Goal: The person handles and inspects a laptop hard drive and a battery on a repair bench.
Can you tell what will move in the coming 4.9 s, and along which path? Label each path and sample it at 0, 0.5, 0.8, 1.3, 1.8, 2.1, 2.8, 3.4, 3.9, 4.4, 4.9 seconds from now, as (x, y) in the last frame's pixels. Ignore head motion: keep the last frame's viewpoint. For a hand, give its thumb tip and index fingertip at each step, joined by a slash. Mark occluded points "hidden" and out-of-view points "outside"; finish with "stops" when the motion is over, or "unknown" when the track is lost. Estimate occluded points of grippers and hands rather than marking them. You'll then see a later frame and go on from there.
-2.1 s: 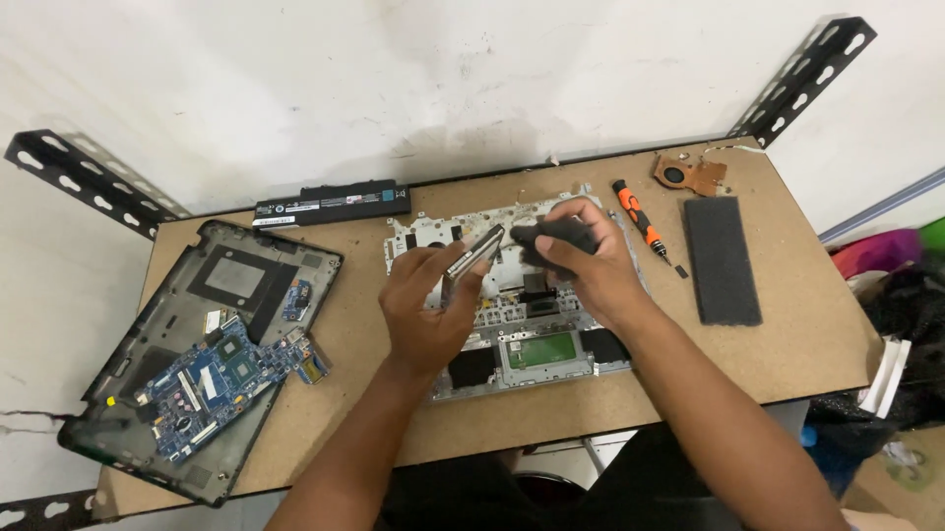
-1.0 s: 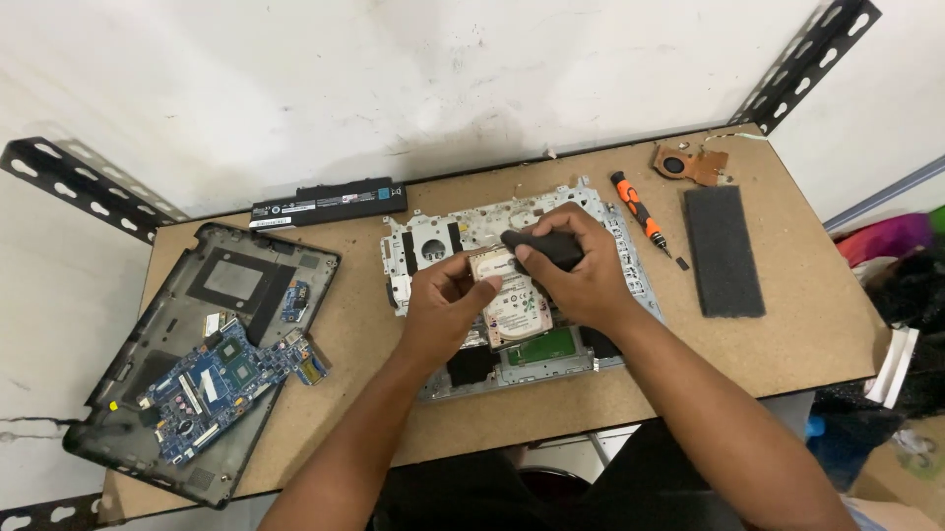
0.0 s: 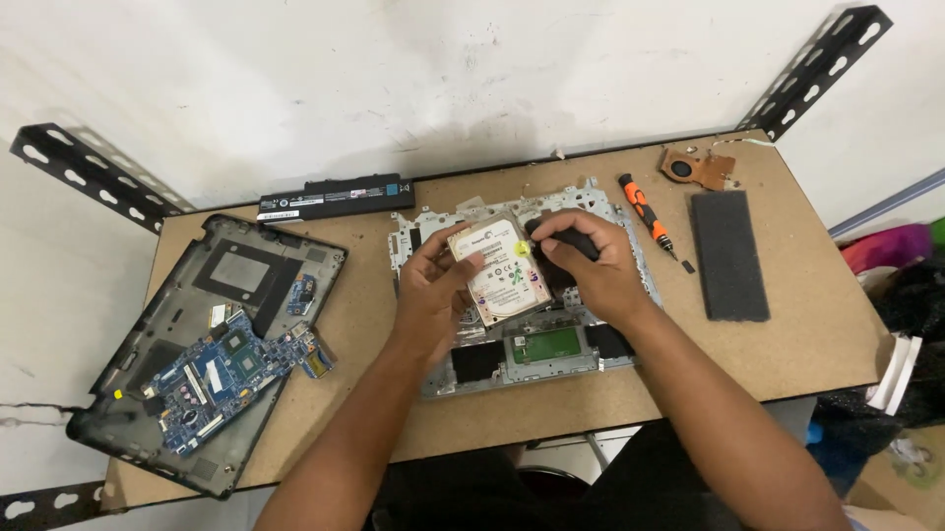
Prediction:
white-labelled laptop hard drive: (499, 270) (472, 245) (467, 243) (475, 248) (475, 246) (434, 234) (556, 231) (693, 209) (690, 206) (677, 198) (720, 226)
small dark foam wiping pad: (563, 252) (553, 262) (549, 274) (563, 251) (569, 247) (587, 227) (623, 228) hidden hidden hidden (777, 248)
left hand: (482, 259)/(473, 225) (450, 242)/(436, 224) (445, 242)/(425, 231) (459, 253)/(433, 236) (461, 249)/(436, 231) (422, 231)/(402, 221) (473, 255)/(485, 224) (486, 271)/(492, 267) (489, 274)/(495, 271) (494, 277)/(498, 272) (494, 280)/(499, 274)
right hand: (545, 238)/(540, 233) (554, 227)/(531, 229) (539, 253)/(531, 231) (536, 250)/(556, 228) (542, 243)/(559, 231) (569, 230)/(569, 224) (579, 213)/(583, 234) (725, 190)/(720, 213) (723, 197)/(713, 197) (707, 190)/(699, 196) (750, 211)/(745, 218)

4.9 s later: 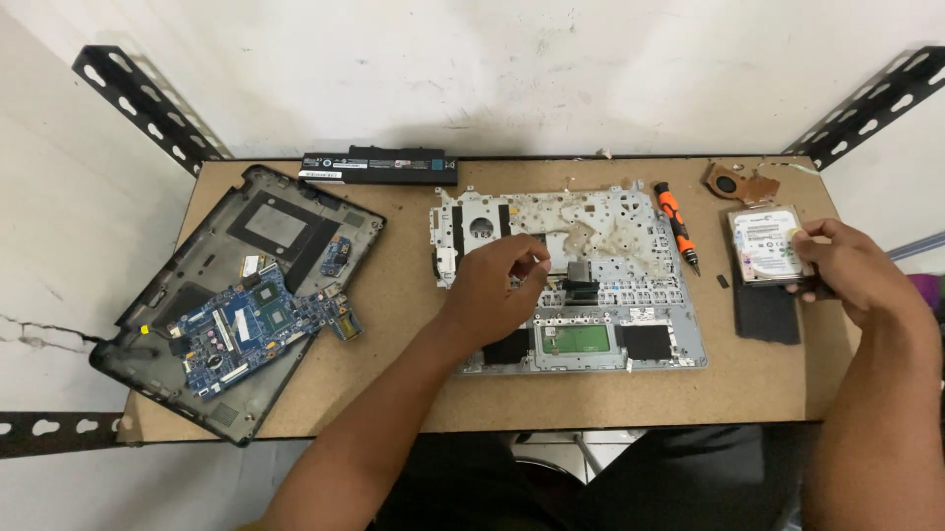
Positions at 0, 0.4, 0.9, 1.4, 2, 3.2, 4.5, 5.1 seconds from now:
long black laptop battery: (380, 167) (380, 167) (380, 167) (389, 164) (415, 140) (528, 206) (541, 208) (539, 202)
small dark foam wiping pad: (817, 274) (832, 231) (758, 197) (685, 208) (677, 207) (565, 208) (569, 228) (569, 222)
left hand: (544, 267)/(548, 262) (543, 267)/(547, 268) (501, 227)/(503, 209) (394, 193)/(394, 150) (411, 162)/(413, 115) (538, 217)/(543, 172) (556, 235)/(576, 198) (555, 231)/(574, 192)
right hand: (795, 234)/(788, 242) (797, 223)/(820, 224) (742, 212)/(756, 190) (666, 210)/(675, 195) (646, 214)/(673, 192) (584, 210)/(559, 202) (593, 218)/(576, 219) (594, 218)/(575, 211)

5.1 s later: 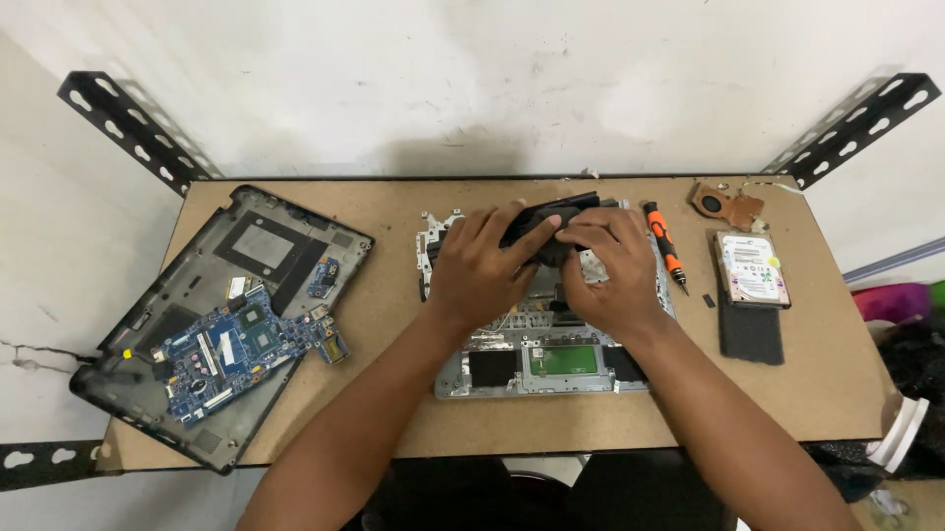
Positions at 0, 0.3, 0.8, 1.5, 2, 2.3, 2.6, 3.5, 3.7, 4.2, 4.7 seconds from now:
long black laptop battery: (523, 226) (518, 223) (527, 233) (530, 237) (529, 235) (526, 238) (523, 234) (523, 219) (513, 214) (514, 244) (525, 247)
small dark foam wiping pad: (552, 246) (552, 232) (557, 228) (591, 224) (595, 222) (558, 246) (599, 219) (581, 239) (575, 248) (552, 268) (581, 230)
left hand: (540, 253)/(557, 216) (537, 250)/(552, 216) (543, 250)/(546, 208) (545, 257)/(544, 208) (545, 257)/(543, 206) (541, 261)/(543, 209) (540, 260)/(537, 206) (520, 209)/(535, 205) (517, 206)/(529, 203) (508, 218)/(524, 223) (513, 209)/(553, 223)
right hand: (577, 242)/(558, 236) (553, 246)/(555, 235) (563, 237)/(571, 237) (601, 225)/(596, 207) (608, 226)/(598, 215) (568, 253)/(558, 239) (608, 223)/(609, 207) (585, 244)/(599, 214) (578, 249)/(579, 220) (563, 262)/(557, 244) (585, 228)/(603, 205)

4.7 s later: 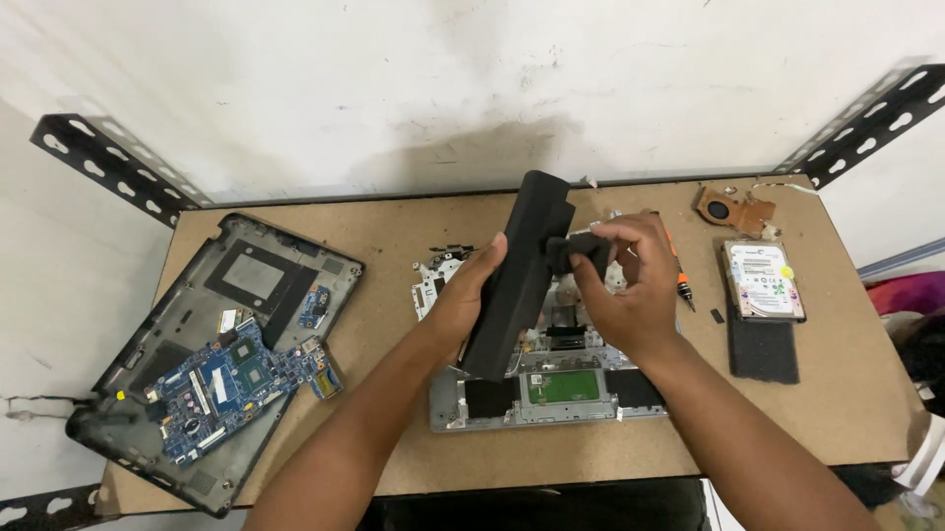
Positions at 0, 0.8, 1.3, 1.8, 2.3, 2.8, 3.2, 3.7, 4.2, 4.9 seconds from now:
long black laptop battery: (517, 274) (521, 267) (515, 262) (534, 276) (541, 289) (538, 281) (523, 266) (508, 257) (532, 278) (534, 271)
small dark foam wiping pad: (576, 254) (538, 286) (512, 330) (587, 236) (591, 253) (538, 315) (583, 246) (520, 320) (512, 322) (530, 317)
left hand: (501, 236)/(546, 247) (490, 222)/(556, 254) (490, 217)/(539, 265) (516, 229)/(572, 284) (519, 250)/(575, 266) (514, 250)/(569, 259) (492, 239)/(546, 262) (495, 233)/(541, 264) (529, 255)/(539, 231) (525, 261)/(527, 223)
right hand: (580, 250)/(598, 227) (532, 301)/(529, 295) (489, 346)/(487, 334) (571, 248)/(583, 241) (569, 256)/(580, 241) (511, 324)/(513, 306) (563, 256)/(581, 249) (515, 328)/(505, 326) (517, 317)/(508, 324) (509, 336)/(509, 321)

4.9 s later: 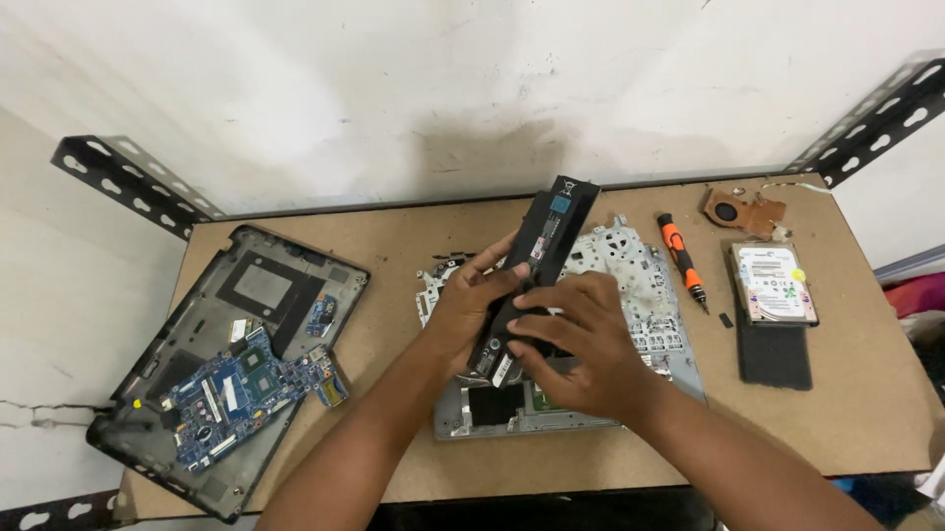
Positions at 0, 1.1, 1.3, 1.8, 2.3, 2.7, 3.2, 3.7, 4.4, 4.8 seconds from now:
long black laptop battery: (534, 279) (543, 286) (534, 283) (535, 288) (536, 294) (538, 288) (531, 289) (533, 303) stops
small dark foam wiping pad: (529, 326) (544, 316) (519, 327) (541, 305) (572, 281) (552, 314) (555, 303) (604, 255) (601, 254) (590, 260)
left hand: (525, 269)/(527, 231) (527, 289)/(534, 249) (502, 246)/(539, 234) (519, 264)/(538, 228) (526, 276)/(555, 252) (523, 278)/(552, 253) (526, 276)/(554, 253) (536, 280)/(576, 268) (529, 270)/(566, 282) (522, 269)/(569, 287)
right hand: (508, 345)/(507, 331) (521, 327)/(531, 280) (504, 346)/(500, 310) (526, 318)/(533, 290) (561, 286)/(566, 267) (535, 312)/(533, 297) (539, 303)/(545, 283) (599, 251)/(621, 228) (589, 253)/(590, 241) (592, 261)/(582, 248)

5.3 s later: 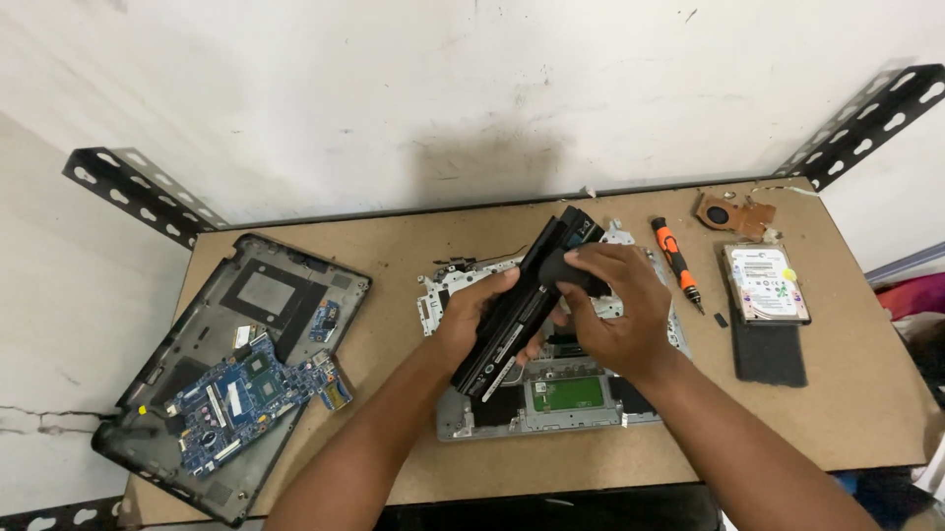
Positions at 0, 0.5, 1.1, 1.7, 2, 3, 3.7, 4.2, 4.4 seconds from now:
long black laptop battery: (526, 304) (502, 295) (512, 307) (519, 296) stops
small dark foam wiping pad: (570, 273) (523, 326) (547, 307) (571, 276) (534, 304) (558, 275) (516, 340) (507, 367) (516, 368)
left hand: (515, 259)/(557, 303) (510, 258)/(527, 260) (524, 270)/(543, 267) (529, 284)/(531, 257) (520, 269)/(527, 242) (509, 265)/(519, 244) (508, 258)/(513, 243) stops
right hand: (559, 279)/(567, 261) (516, 332)/(515, 310) (537, 306)/(544, 290) (567, 278)/(584, 259) (528, 312)/(528, 298) (553, 279)/(547, 264) (520, 338)/(506, 333) (510, 368)/(495, 366) (513, 369)/(500, 367)

